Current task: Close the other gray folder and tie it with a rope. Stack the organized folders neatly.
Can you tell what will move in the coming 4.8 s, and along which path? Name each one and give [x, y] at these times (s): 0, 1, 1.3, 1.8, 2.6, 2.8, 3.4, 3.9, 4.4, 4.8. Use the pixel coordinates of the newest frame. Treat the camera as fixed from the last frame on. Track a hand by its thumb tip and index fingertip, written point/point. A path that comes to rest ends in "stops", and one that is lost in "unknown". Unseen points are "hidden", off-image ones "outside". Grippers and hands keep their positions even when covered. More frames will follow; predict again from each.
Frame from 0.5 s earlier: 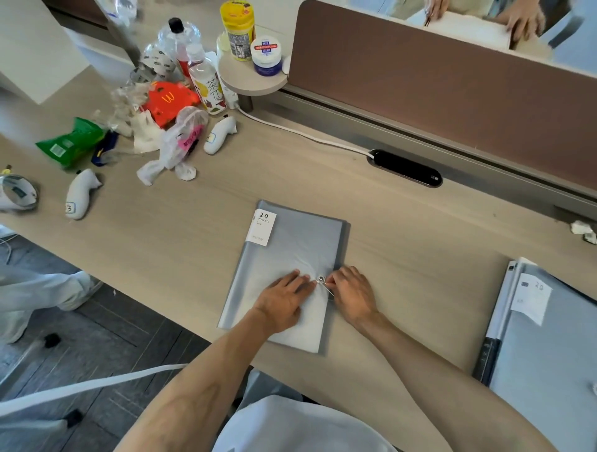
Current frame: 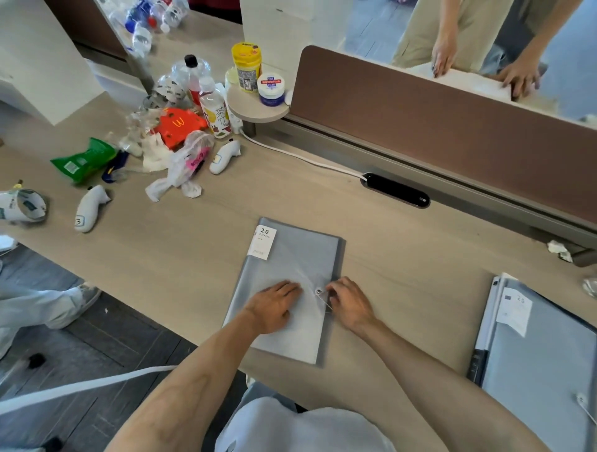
gray folder labeled 20: [286, 289] [296, 285] [342, 275] [525, 366] [547, 393] [548, 394] [594, 359] [511, 297] [491, 299] [487, 286]
stack of gray and black folders: [539, 363] [539, 363] [539, 363] [539, 363] [539, 363] [486, 357] [527, 315] [467, 257] [469, 272] [466, 265]
left hand: [287, 307]/[297, 285] [278, 256]/[275, 248] [323, 241]/[323, 236] [500, 316]/[490, 306] [540, 365]/[503, 325] [540, 365]/[510, 342] outside/[576, 306] [471, 291]/[462, 244] [463, 286]/[454, 239] [454, 289]/[443, 252]
right hand: [333, 297]/[327, 293] [333, 292]/[340, 289] [390, 281]/[383, 285] [596, 379]/[586, 377] [593, 405]/[587, 411] [590, 401]/[586, 406] outside [578, 308]/outside [549, 318]/[575, 308] [510, 316]/[548, 307]

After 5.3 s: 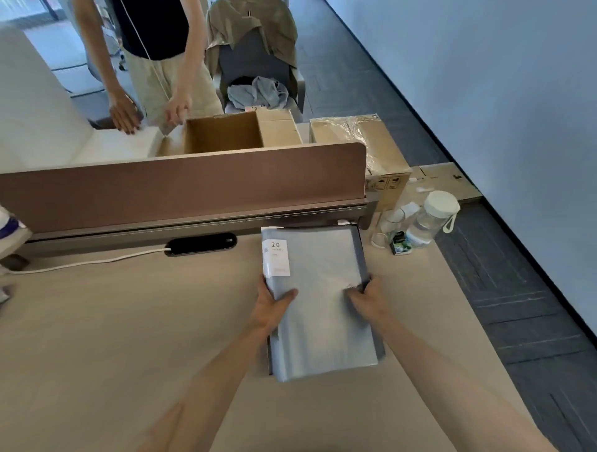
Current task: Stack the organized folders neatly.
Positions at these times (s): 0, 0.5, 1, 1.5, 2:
gray folder labeled 20: [319, 301] [339, 290] [340, 285] stops
stack of gray and black folders: [324, 298] [345, 286] [345, 281] stops
left hand: [296, 291]/[272, 277] [323, 278]/[297, 272] [323, 272]/[300, 266] [316, 267]/[300, 255] [310, 263]/[302, 258]
right hand: [350, 292]/[359, 284] [365, 281]/[377, 277] [369, 273]/[376, 275] [371, 274]/[374, 277] [371, 274]/[375, 282]

